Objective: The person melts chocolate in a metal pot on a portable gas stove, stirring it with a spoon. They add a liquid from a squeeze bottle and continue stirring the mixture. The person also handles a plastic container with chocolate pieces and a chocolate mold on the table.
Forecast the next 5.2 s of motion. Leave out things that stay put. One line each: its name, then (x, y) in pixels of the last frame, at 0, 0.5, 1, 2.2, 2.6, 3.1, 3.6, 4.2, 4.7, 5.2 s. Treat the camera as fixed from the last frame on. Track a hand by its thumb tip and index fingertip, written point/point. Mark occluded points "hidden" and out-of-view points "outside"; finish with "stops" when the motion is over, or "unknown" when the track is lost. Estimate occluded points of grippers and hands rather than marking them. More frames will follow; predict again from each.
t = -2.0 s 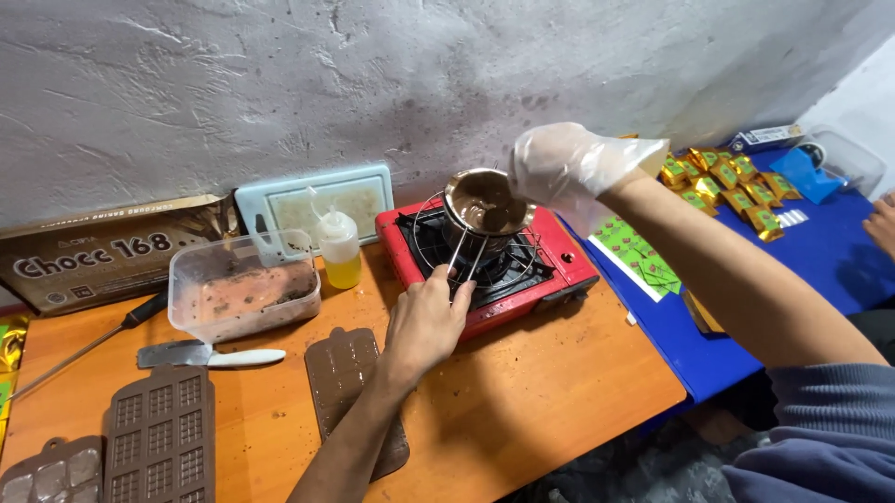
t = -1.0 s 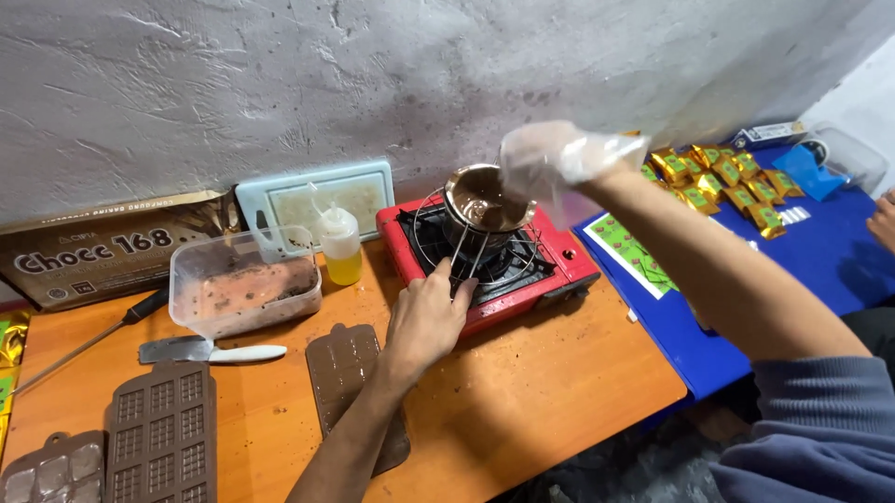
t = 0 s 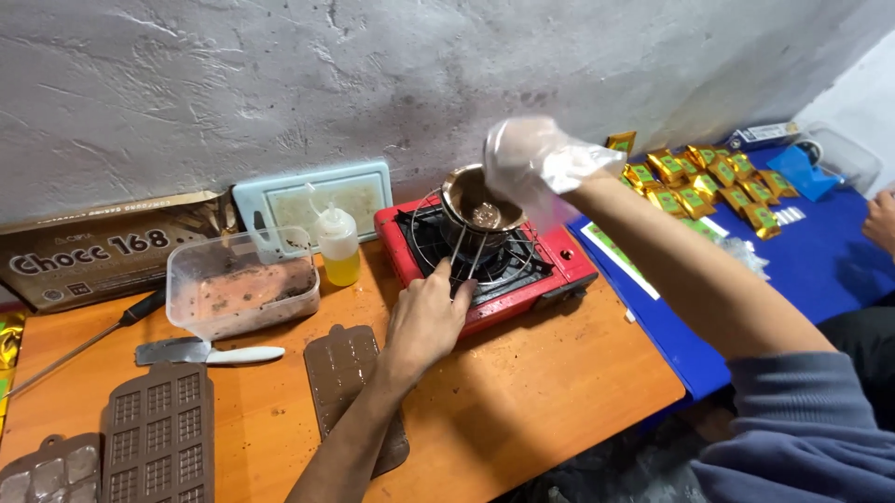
metal spoon: (495, 204) (514, 173) (520, 198) (553, 216) (540, 204) (566, 213) (532, 182) (505, 199) (492, 201) (489, 201)
right hand: (509, 168)/(508, 167) (536, 166)/(535, 174) (542, 194)/(547, 209) (603, 245)/(588, 239) (570, 198)/(560, 198) (610, 198)/(591, 203) (547, 182)/(545, 180) (500, 187)/(499, 192) (481, 174)/(480, 179) (481, 171)/(480, 176)

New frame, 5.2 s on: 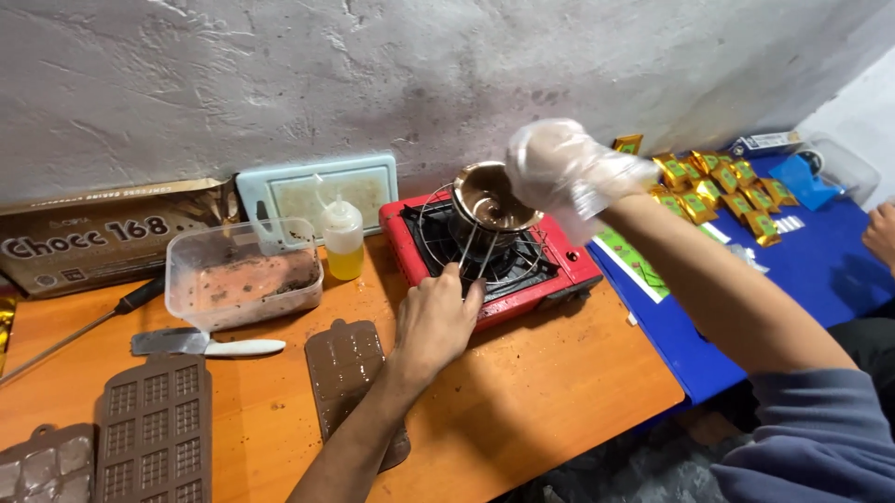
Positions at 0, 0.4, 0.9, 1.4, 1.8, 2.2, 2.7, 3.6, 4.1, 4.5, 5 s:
metal spoon: (503, 203) (500, 203) (508, 206) (508, 205) (518, 216) (505, 208) (503, 208) (546, 210) stops
right hand: (496, 171)/(494, 177) (496, 163)/(494, 169) (512, 174)/(509, 179) (514, 186)/(511, 189) (516, 177)/(513, 180) (515, 182)/(511, 185) (513, 182)/(509, 184) (586, 217)/(585, 194) (557, 325)/(569, 323) (570, 312)/(576, 309) (582, 311)/(594, 295)

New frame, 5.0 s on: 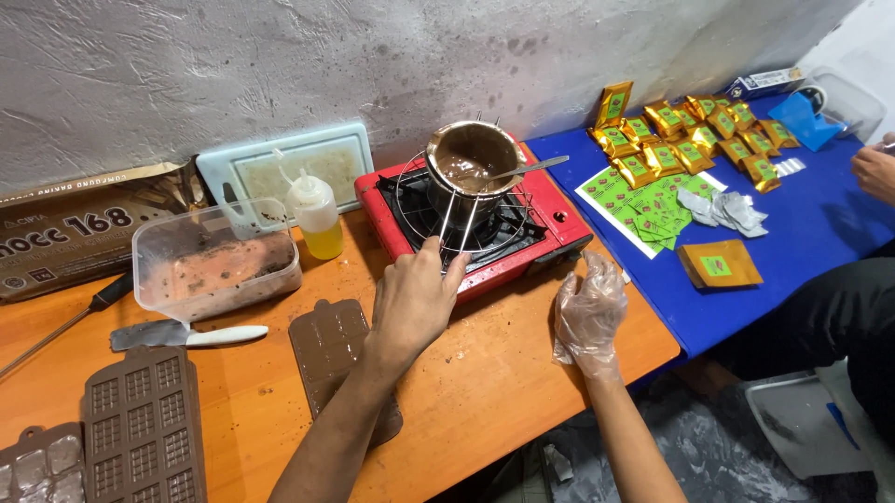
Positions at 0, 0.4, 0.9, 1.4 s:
right hand: (573, 274)/(585, 256) (573, 271)/(584, 253) (578, 252)/(571, 268) (561, 271)/(573, 259)

